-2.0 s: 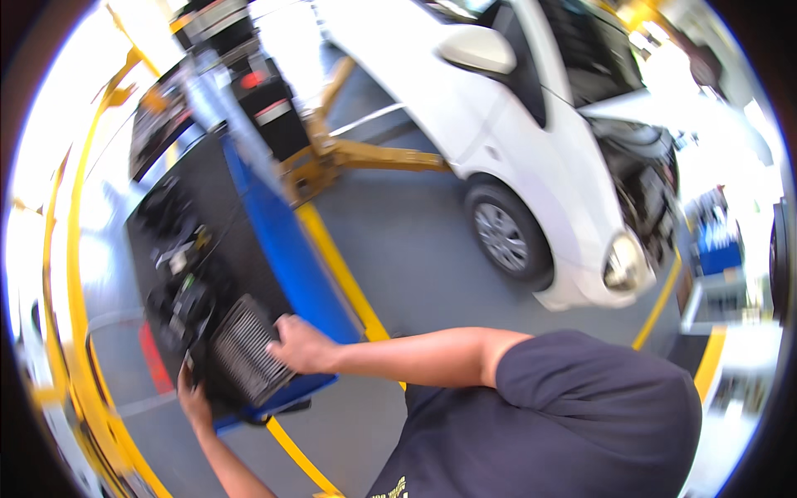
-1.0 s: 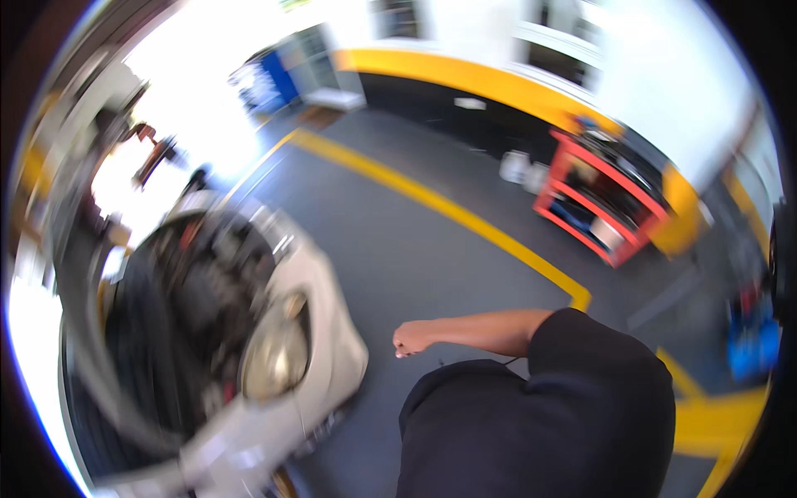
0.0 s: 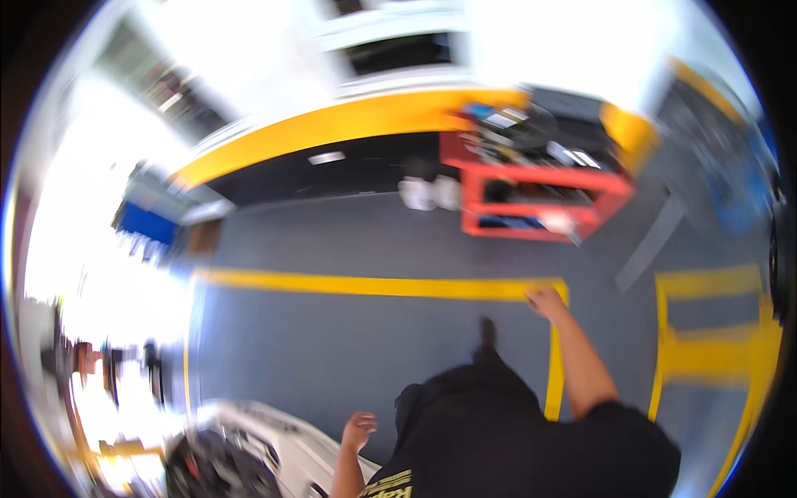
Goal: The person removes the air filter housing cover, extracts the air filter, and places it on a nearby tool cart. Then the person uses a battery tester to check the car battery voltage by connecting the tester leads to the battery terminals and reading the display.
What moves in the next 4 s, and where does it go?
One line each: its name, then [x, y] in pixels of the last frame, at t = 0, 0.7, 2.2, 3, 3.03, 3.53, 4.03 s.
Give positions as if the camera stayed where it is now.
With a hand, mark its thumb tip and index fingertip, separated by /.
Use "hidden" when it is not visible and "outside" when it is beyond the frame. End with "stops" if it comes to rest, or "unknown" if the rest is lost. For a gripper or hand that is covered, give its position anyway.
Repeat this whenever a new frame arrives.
red and black battery tester with clamp leads: hidden hidden hidden hidden hidden [120, 217] [90, 215]
left hand: [374, 421]/[372, 420] [318, 395]/[319, 397] [162, 335]/[165, 338] [137, 309]/[140, 310] [134, 309]/[137, 310] [128, 294]/[131, 295] [104, 269]/[106, 270]
right hand: [529, 292]/[532, 302] [376, 236]/[382, 238] [191, 229]/[195, 230] [102, 234]/[103, 233] [103, 232]/[104, 230] [121, 220]/[119, 218] [92, 217]/[90, 217]

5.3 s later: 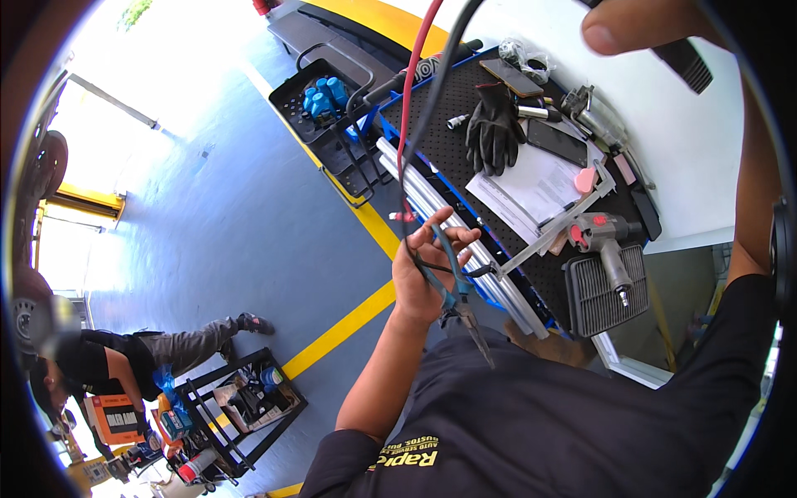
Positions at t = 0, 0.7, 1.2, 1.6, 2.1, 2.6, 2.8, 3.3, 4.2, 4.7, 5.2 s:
red and black battery tester with clamp leads: [673, 52] [693, 29] hidden hidden hidden outside hidden outside outside outside outside
teal-handled long-nose pliers: [456, 303] [393, 419] [361, 204] [436, 96] [426, 236] hidden hidden hidden hidden hidden hidden
left hand: [423, 231]/[451, 214] [424, 368]/[420, 332] [338, 179]/[340, 174] [400, 101]/[395, 102] [392, 230]/[392, 222] outside outside outside outside outside outside

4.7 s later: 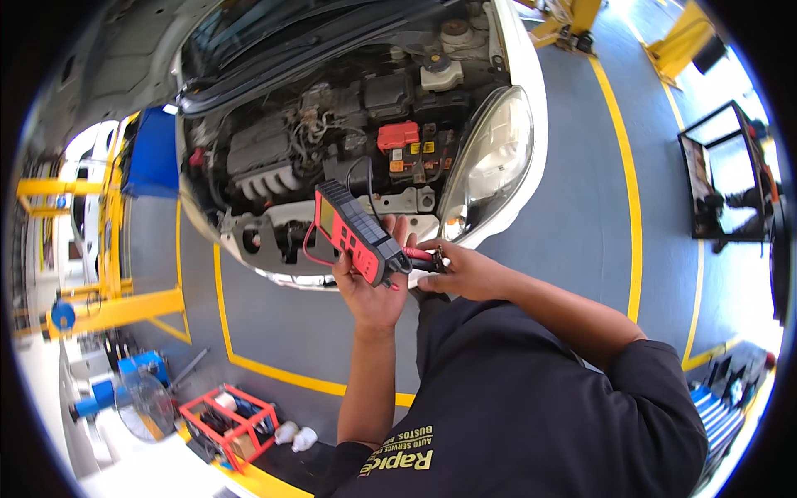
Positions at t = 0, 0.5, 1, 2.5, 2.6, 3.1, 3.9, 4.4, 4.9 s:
red and black battery tester with clamp leads: [356, 233] [310, 179] [281, 199] [393, 259] [389, 259] [379, 260] [368, 257] [377, 243] [393, 238]
left hand: [338, 254]/[369, 221] [290, 190]/[331, 175] [272, 211]/[286, 224] [368, 258]/[369, 253] [365, 259]/[366, 257] [358, 267]/[358, 261] [356, 266]/[360, 266] [361, 249]/[369, 253] [376, 241]/[383, 248]
right hand: [424, 277]/[423, 258] [415, 171]/[413, 179] [459, 139]/[452, 155] [414, 144]/[422, 153] [412, 142]/[416, 150] [414, 132]/[409, 136] [417, 143]/[418, 153] [408, 149]/[408, 130] [402, 154]/[400, 128]

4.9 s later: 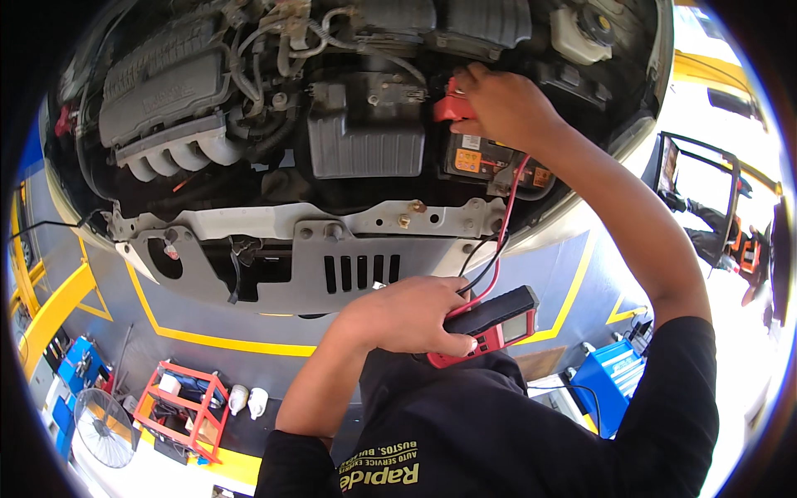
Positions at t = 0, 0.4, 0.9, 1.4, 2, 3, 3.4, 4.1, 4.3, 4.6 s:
red and black battery tester with clamp leads: [486, 326] [491, 316] [491, 312] [501, 279] [521, 293] [517, 237] [504, 313] [430, 280] [442, 260] [444, 254]
red battery terminal cover: [455, 103] [455, 103] [455, 104] [485, 104] stops
left hand: [470, 343]/[449, 320] [472, 334]/[455, 311] [473, 330]/[460, 308] [476, 320]/[480, 278] [485, 344]/[483, 282] [470, 300]/[471, 271] [407, 348]/[401, 334] [381, 295]/[383, 294] [417, 278]/[421, 275] [429, 272]/[432, 265]
right hand: [462, 126]/[466, 77] [465, 122]/[461, 71] [464, 122]/[458, 73] [513, 238]/[488, 201] [560, 235]/[540, 238] [533, 283]/[511, 252] [664, 281]/[646, 249] [617, 186]/[602, 190] [569, 164]/[572, 182] [559, 152]/[572, 167]

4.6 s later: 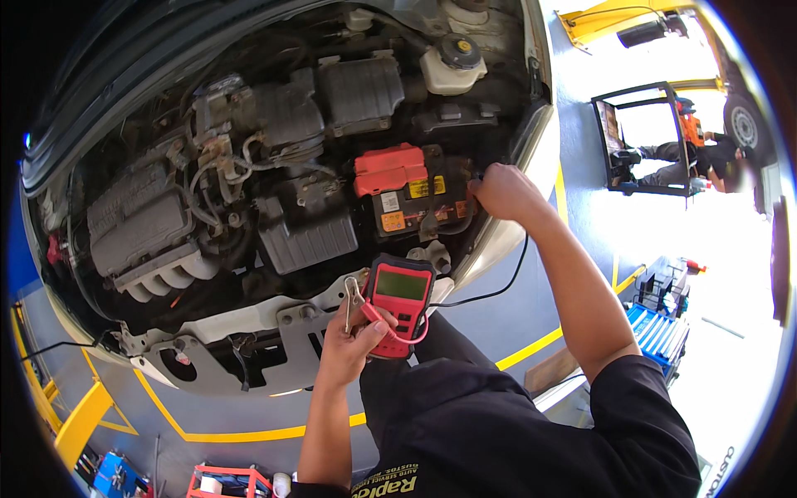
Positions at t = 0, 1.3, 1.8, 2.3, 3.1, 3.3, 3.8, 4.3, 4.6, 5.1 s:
red and black battery tester with clamp leads: [396, 305] [392, 303] [383, 289] [382, 289] [387, 297] [392, 298] [391, 280] [398, 282] [400, 281] [407, 284]
red battery terminal cover: [390, 169] [390, 169] [367, 175] [366, 180] [371, 173] [371, 176] [386, 165] [383, 169] [377, 172] [377, 171]
left hand: [383, 323]/[387, 317] [370, 325]/[375, 315] [360, 311]/[374, 307] [363, 311]/[374, 309] [367, 317]/[378, 310] [370, 319]/[380, 310] [359, 298]/[373, 289] [367, 303]/[378, 293] [371, 301]/[383, 295] [378, 309]/[385, 284]
right hand: [469, 180]/[490, 186] [460, 172]/[464, 140] [380, 187]/[364, 149] [374, 183]/[364, 147] [381, 189]/[382, 151] [374, 186]/[371, 147] [427, 176]/[389, 140] [432, 182]/[391, 142] [405, 180]/[370, 141] [405, 184]/[375, 139]

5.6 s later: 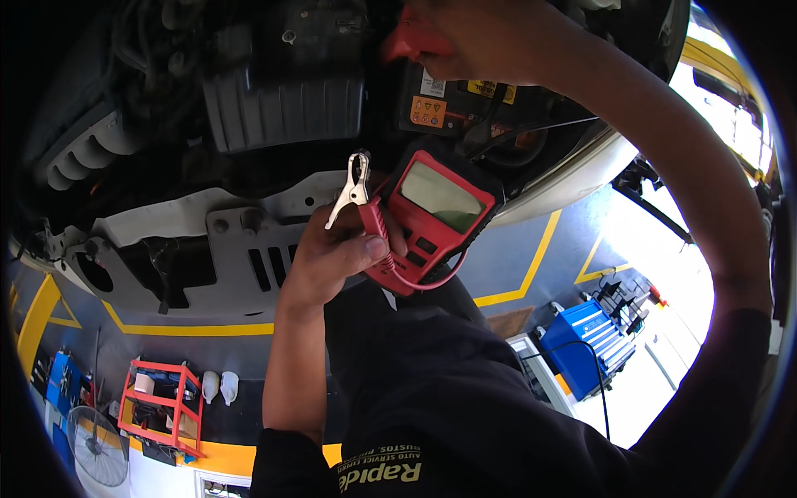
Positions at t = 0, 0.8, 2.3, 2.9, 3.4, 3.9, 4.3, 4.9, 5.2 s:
red and black battery tester with clamp leads: [432, 218] [437, 221] [486, 205] [560, 226] [571, 235] [581, 227] [583, 224] [575, 227] [581, 226]
red battery terminal cover: [417, 37] [415, 39] [453, 38] [453, 38] [453, 38] [394, 38] [413, 41] [449, 37] [447, 39]
left hand: [378, 247]/[396, 216] [390, 254]/[406, 202] [486, 273]/[470, 248] [386, 85]/[378, 104] [425, 91]/[365, 47] [400, 57]/[368, 21] [447, 19]/[393, 15] [435, 61]/[449, 5] [420, 65]/outside
right hand: [438, 60]/[426, 9] [439, 57]/[418, 2] [507, 268]/[497, 166] [576, 250]/[530, 194] [592, 253]/[547, 217] [596, 251]/[560, 206] [602, 240]/[564, 197] [597, 248]/[544, 196] [597, 250]/[553, 201]

